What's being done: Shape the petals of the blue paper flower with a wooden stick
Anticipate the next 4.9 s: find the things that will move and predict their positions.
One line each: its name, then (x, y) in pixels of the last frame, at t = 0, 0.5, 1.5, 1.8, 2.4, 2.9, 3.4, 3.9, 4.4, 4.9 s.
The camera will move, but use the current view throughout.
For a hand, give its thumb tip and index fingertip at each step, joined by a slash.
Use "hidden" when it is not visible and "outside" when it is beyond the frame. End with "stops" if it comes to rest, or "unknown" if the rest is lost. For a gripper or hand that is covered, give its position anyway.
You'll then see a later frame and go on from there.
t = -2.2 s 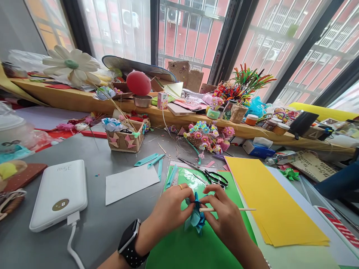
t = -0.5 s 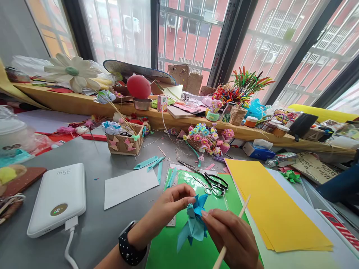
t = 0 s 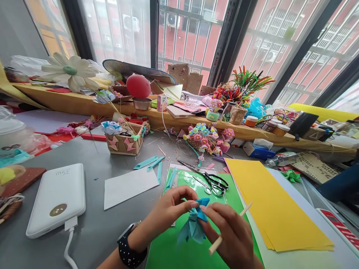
blue paper flower: (195, 221) (196, 222) (196, 214) (197, 216) (201, 202) (202, 203) (201, 207) (199, 215) (200, 218) (199, 219)
wooden stick: (231, 228) (234, 232) (235, 228) (235, 230) (239, 228) (233, 218) (231, 218) (234, 221) (237, 225) (237, 223)
left hand: (201, 203)/(197, 205) (201, 202)/(197, 204) (199, 198)/(196, 200) (200, 200)/(196, 200) (193, 202)/(199, 204) (197, 208)/(204, 211) (197, 206)/(203, 208) (199, 201)/(198, 201) stops
right hand: (206, 218)/(202, 212) (211, 224)/(201, 215) (209, 216)/(204, 208) (210, 219)/(205, 214) (214, 212)/(213, 206) (210, 207)/(208, 208) (210, 208)/(209, 210) (208, 225)/(202, 211) (211, 220)/(205, 213) (211, 215)/(203, 207)

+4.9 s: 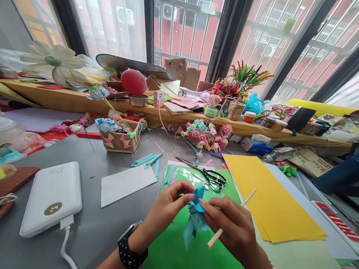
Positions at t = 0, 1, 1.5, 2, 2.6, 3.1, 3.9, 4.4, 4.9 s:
blue paper flower: (196, 214) (196, 213) (197, 212) (200, 187) (205, 185) stops
wooden stick: (233, 217) (234, 214) (235, 214) (236, 208) (236, 213) (236, 212) (234, 206) (230, 211) (233, 209)
left hand: (198, 195)/(196, 197) (197, 197)/(195, 198) (197, 197)/(195, 197) (189, 196)/(195, 200) (197, 198)/(197, 191) (202, 198)/(199, 194) (205, 202)/(202, 200) (204, 202)/(203, 205) (205, 203)/(206, 205)
right hand: (208, 210)/(200, 203) (208, 210)/(200, 204) (208, 210)/(201, 204) (215, 198)/(212, 196) (215, 197)/(211, 199) (210, 204)/(207, 203) (212, 194)/(209, 199) stops

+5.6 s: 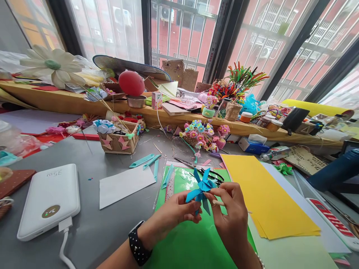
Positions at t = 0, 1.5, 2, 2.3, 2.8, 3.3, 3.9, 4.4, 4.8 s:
blue paper flower: (203, 188) (203, 188) (199, 186) (199, 187) (203, 190) (198, 180) (195, 177) (193, 179) (193, 180)
wooden stick: (231, 207) (230, 205) (237, 209) (230, 209) (229, 205) (225, 206) (226, 209) stops
left hand: (203, 202)/(203, 205) (205, 204)/(203, 206) (200, 198)/(199, 202) (203, 201)/(206, 201) (194, 199)/(195, 190) (189, 194)/(189, 192) (183, 186)/(185, 182) (181, 183)/(183, 180) (182, 181)/(181, 179)
right hand: (211, 194)/(209, 195) (213, 193)/(210, 194) (210, 199)/(212, 192) (207, 201)/(205, 198) (208, 197)/(207, 199) (195, 206)/(206, 190) (208, 197)/(203, 191) (206, 200)/(201, 194) (206, 200)/(200, 194)

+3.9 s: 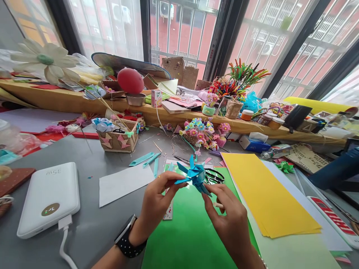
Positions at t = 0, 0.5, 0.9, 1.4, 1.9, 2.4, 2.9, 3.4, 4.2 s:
blue paper flower: (195, 176) (192, 178) (192, 178) (188, 180) (194, 186) (200, 189) stops
left hand: (182, 184)/(185, 180) (180, 181)/(182, 178) (181, 180)/(180, 177) (197, 192)/(195, 192) (201, 205)/(195, 196) (205, 206)/(202, 206) (207, 208)/(202, 206) (201, 202)/(199, 201) (205, 203)/(202, 202)
right hand: (207, 196)/(202, 189) (205, 199)/(200, 192) (205, 198)/(200, 193) (201, 200)/(197, 191) (206, 201)/(204, 196) (208, 195)/(206, 201) (209, 193)/(207, 200) (204, 197)/(201, 199) (206, 193)/(205, 198)

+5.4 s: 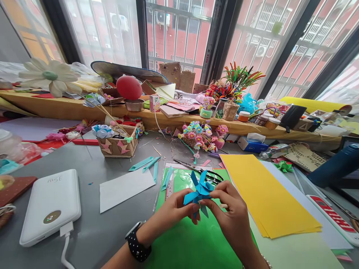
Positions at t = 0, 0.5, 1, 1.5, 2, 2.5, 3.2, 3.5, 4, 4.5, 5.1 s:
blue paper flower: (200, 192) (196, 186) (200, 193) (199, 194) (199, 192) (199, 194) (193, 193) (195, 200) (195, 199) (196, 200) (191, 191)
left hand: (203, 205)/(200, 207) (198, 201)/(198, 202) (202, 207)/(200, 207) (203, 211)/(201, 210) (200, 205)/(199, 207) (203, 209)/(201, 209) (195, 206)/(196, 212) (199, 221)/(196, 216) (198, 212)/(186, 175) (193, 218)/(194, 190) (193, 204)/(192, 181)
right hand: (205, 197)/(206, 202) (201, 199)/(202, 197) (202, 197)/(205, 201) (205, 196)/(206, 202) (201, 201)/(206, 205) (205, 198)/(207, 204) (204, 205)/(209, 180) (201, 208)/(201, 194) (203, 203)/(204, 197) (203, 203)/(202, 201) (201, 206)/(205, 196)

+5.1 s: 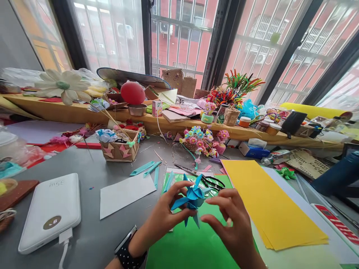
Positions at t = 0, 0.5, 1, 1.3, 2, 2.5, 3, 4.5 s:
left hand: (196, 210)/(194, 187) (200, 209)/(189, 189) (202, 214)/(192, 193) (202, 216)/(194, 195) (201, 213)/(191, 194) (203, 213)/(193, 194) (202, 217)/(195, 196) (198, 217)/(195, 180)
right hand: (204, 214)/(207, 203) (204, 205)/(200, 208) (202, 206)/(202, 211) (204, 204)/(203, 208) (200, 207)/(201, 205) (203, 204)/(203, 209) (204, 202)/(204, 209) (206, 208)/(206, 197)

